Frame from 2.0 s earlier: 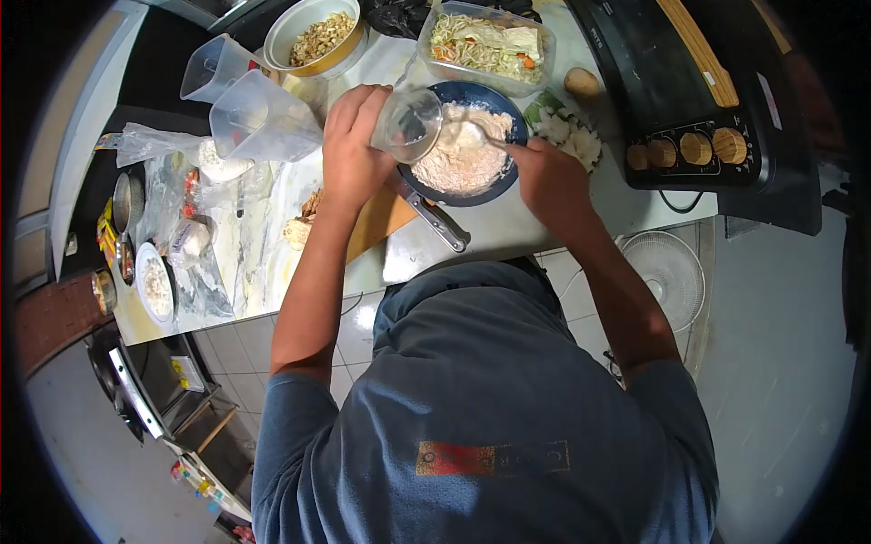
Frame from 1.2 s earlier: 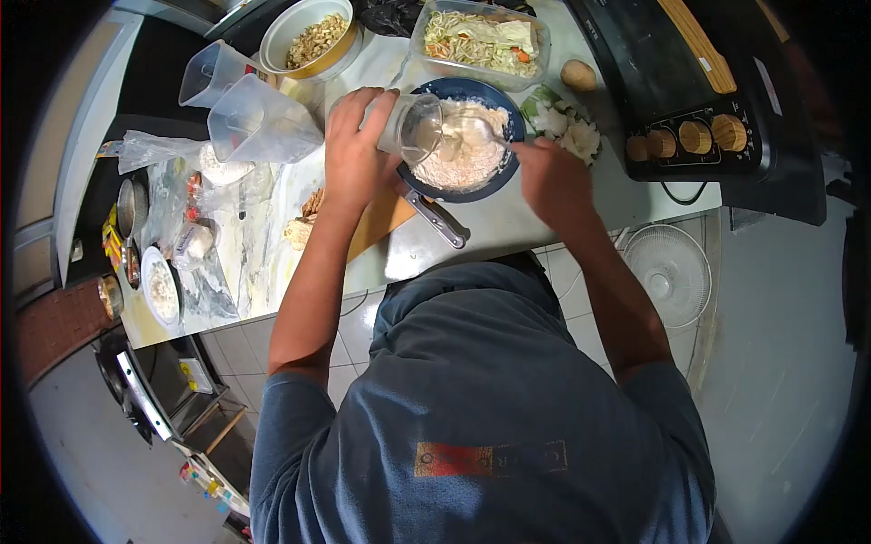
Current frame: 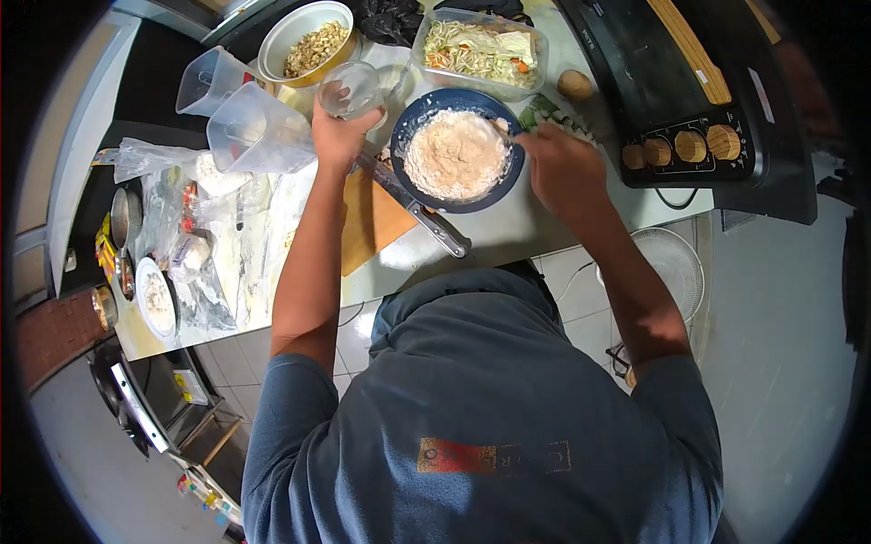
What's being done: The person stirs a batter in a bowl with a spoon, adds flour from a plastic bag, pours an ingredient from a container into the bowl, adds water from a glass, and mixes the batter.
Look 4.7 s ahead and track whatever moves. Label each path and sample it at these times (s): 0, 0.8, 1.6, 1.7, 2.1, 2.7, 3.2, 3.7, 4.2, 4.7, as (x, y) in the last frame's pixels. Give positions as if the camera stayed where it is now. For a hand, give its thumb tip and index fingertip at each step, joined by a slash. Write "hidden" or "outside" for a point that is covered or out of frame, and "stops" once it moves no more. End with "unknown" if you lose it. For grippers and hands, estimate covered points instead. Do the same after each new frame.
metal spoon: (505, 133) (498, 172) (483, 199) (479, 192) (497, 154) (468, 168) (505, 162) (482, 164) (506, 115) (510, 181)
left hand: (383, 110)/(340, 86) (391, 140)/(386, 157) (401, 174)/(412, 193) (403, 173)/(414, 196) (393, 137)/(389, 157) (404, 170)/(398, 199) (397, 150)/(390, 170) (406, 161)/(393, 187) (411, 176)/(414, 197) (413, 176)/(418, 191)
right hand: (537, 155)/(525, 149) (529, 188)/(519, 182) (507, 229)/(509, 225) (500, 216)/(503, 213) (530, 170)/(527, 158) (493, 182)/(490, 181) (536, 200)/(534, 195) (504, 175)/(501, 176) (542, 135)/(527, 117) (538, 196)/(537, 190)

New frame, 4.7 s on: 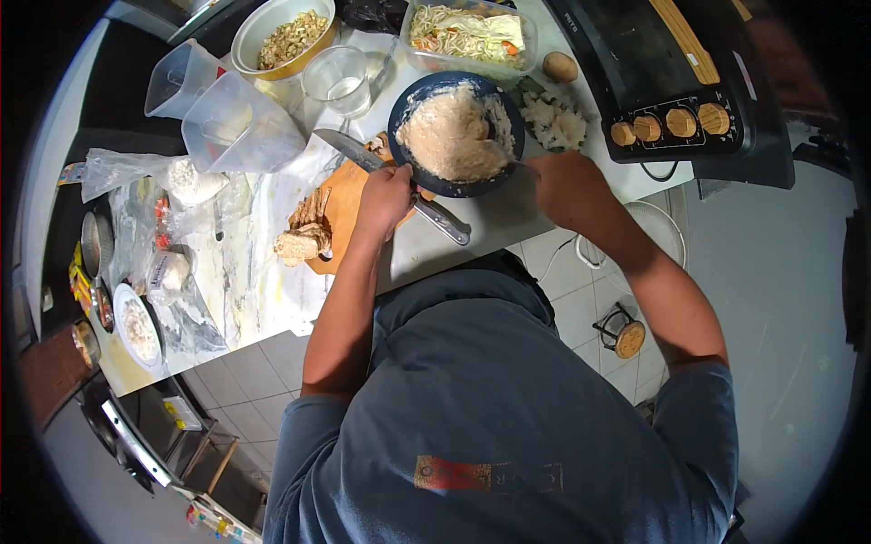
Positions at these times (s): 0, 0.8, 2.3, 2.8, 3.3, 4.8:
metal spoon: (512, 162) (513, 156) (516, 143) (461, 158) (507, 124) (480, 105)
left hand: (408, 164)/(413, 179) (409, 166)/(419, 185) (380, 165)/(396, 188) (377, 150)/(398, 173) (399, 159)/(402, 177) (387, 161)/(396, 179)
right hand: (542, 175)/(538, 170) (542, 171)/(542, 175) (543, 135)/(544, 138) (488, 165)/(483, 168) (529, 136)/(521, 131) (506, 105)/(494, 102)

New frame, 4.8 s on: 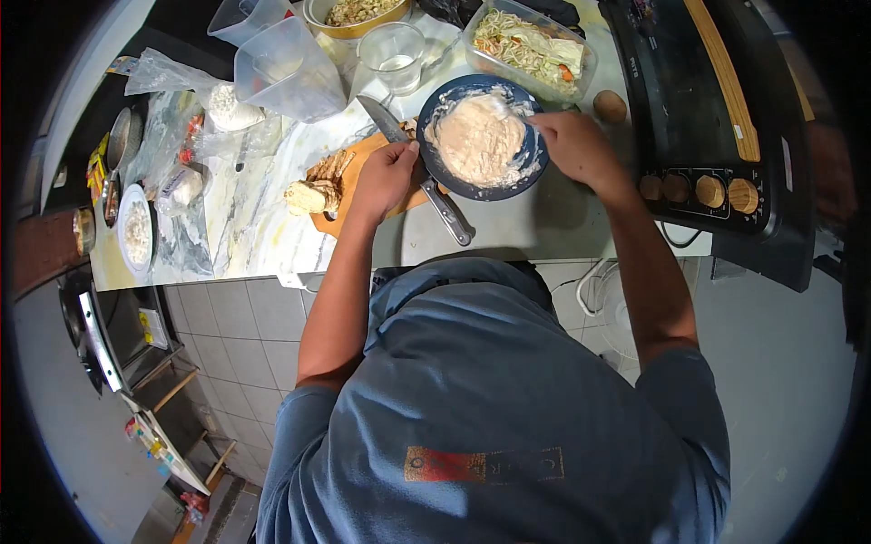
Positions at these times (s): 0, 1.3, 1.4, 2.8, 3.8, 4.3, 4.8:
metal spoon: (520, 117) (536, 133) (526, 139) (531, 168) (512, 181) (532, 153) (491, 156)
left hand: (415, 143)/(419, 164) (398, 155)/(395, 124) (388, 155)/(397, 125) (414, 147)/(423, 165) (427, 152)/(426, 181) (427, 151)/(429, 174) (406, 149)/(422, 177)
right hand: (544, 124)/(534, 119) (558, 165)/(552, 149) (545, 161)/(539, 146) (563, 180)/(559, 184) (533, 212)/(534, 211) (563, 173)/(557, 170) (515, 172)/(509, 177)

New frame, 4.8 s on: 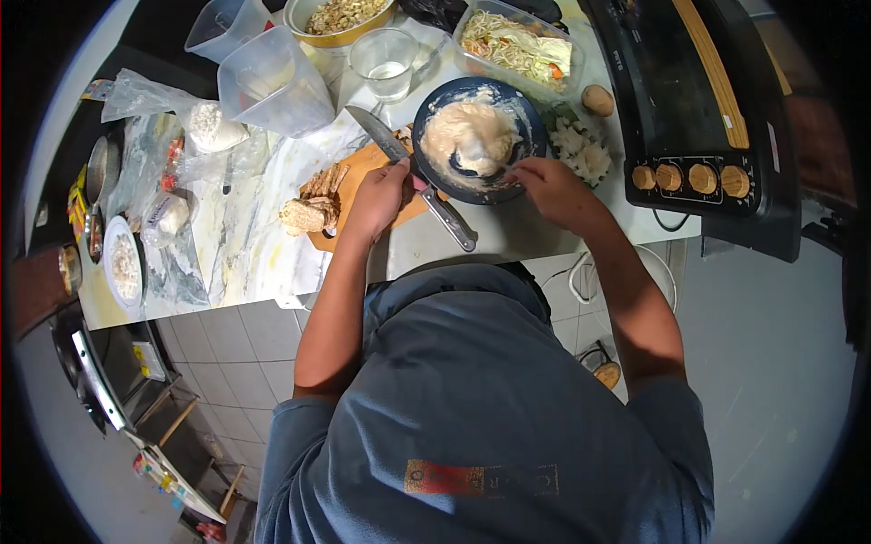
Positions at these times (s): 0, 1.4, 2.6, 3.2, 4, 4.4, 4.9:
clear drinking glass: (384, 64) (384, 64) (441, 86) (474, 119) (435, 83) (387, 59) (384, 57)
metal spoon: (491, 160) (525, 149) (517, 149) (523, 156) (506, 146) (518, 145) (506, 139)
left hand: (404, 159)/(421, 186) (388, 151)/(389, 156) (436, 113)/(428, 51) (450, 140)/(473, 83) (436, 118)/(423, 57) (412, 88)/(377, 48) (413, 82)/(374, 47)
right hand: (517, 175)/(509, 180) (555, 162)/(546, 164) (558, 167)/(548, 166) (553, 179)/(544, 174) (536, 170)/(528, 171) (546, 161)/(537, 159) (542, 160)/(526, 149)

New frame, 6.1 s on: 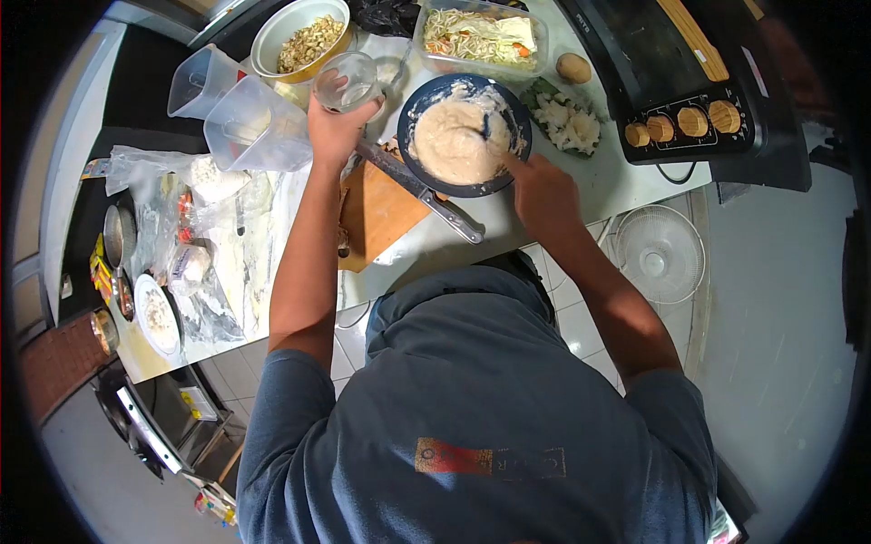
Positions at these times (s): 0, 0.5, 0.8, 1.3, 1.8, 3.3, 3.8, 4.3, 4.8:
metal spoon: (493, 144) (500, 126) (515, 131) (518, 154) (498, 135) (458, 153) (479, 160) (504, 149) (495, 151)
right hand: (519, 176)/(507, 156) (528, 161)/(515, 139) (553, 157)/(545, 143) (545, 148)/(539, 146) (528, 142)/(525, 140) (495, 177)/(489, 173) (506, 182)/(503, 183) (523, 166)/(523, 167) (524, 156)/(523, 156)

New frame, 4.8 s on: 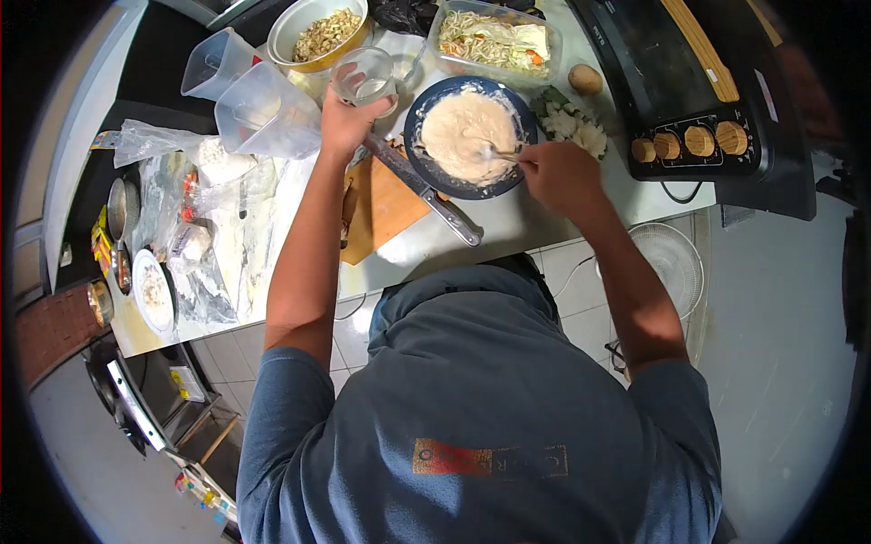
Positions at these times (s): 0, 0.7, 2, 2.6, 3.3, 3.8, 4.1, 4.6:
clear drinking glass: (363, 79) (369, 82) (351, 122) (353, 122) (345, 130) stops
metal spoon: (499, 155) (513, 139) (510, 147) (479, 138) (468, 130) (469, 128) (491, 125) (492, 137)
left hand: (395, 99)/(356, 68) (398, 110)/(361, 63) (390, 144)/(336, 101) (392, 145)/(341, 103) (389, 149)/(330, 112) (387, 154)/(332, 118) stops
right hand: (528, 162)/(527, 163) (549, 153)/(544, 154) (543, 163)/(530, 156) (509, 154)/(502, 154) (503, 147)/(492, 145) (501, 141)/(491, 140) (528, 142)/(522, 144) (522, 161)/(517, 152)

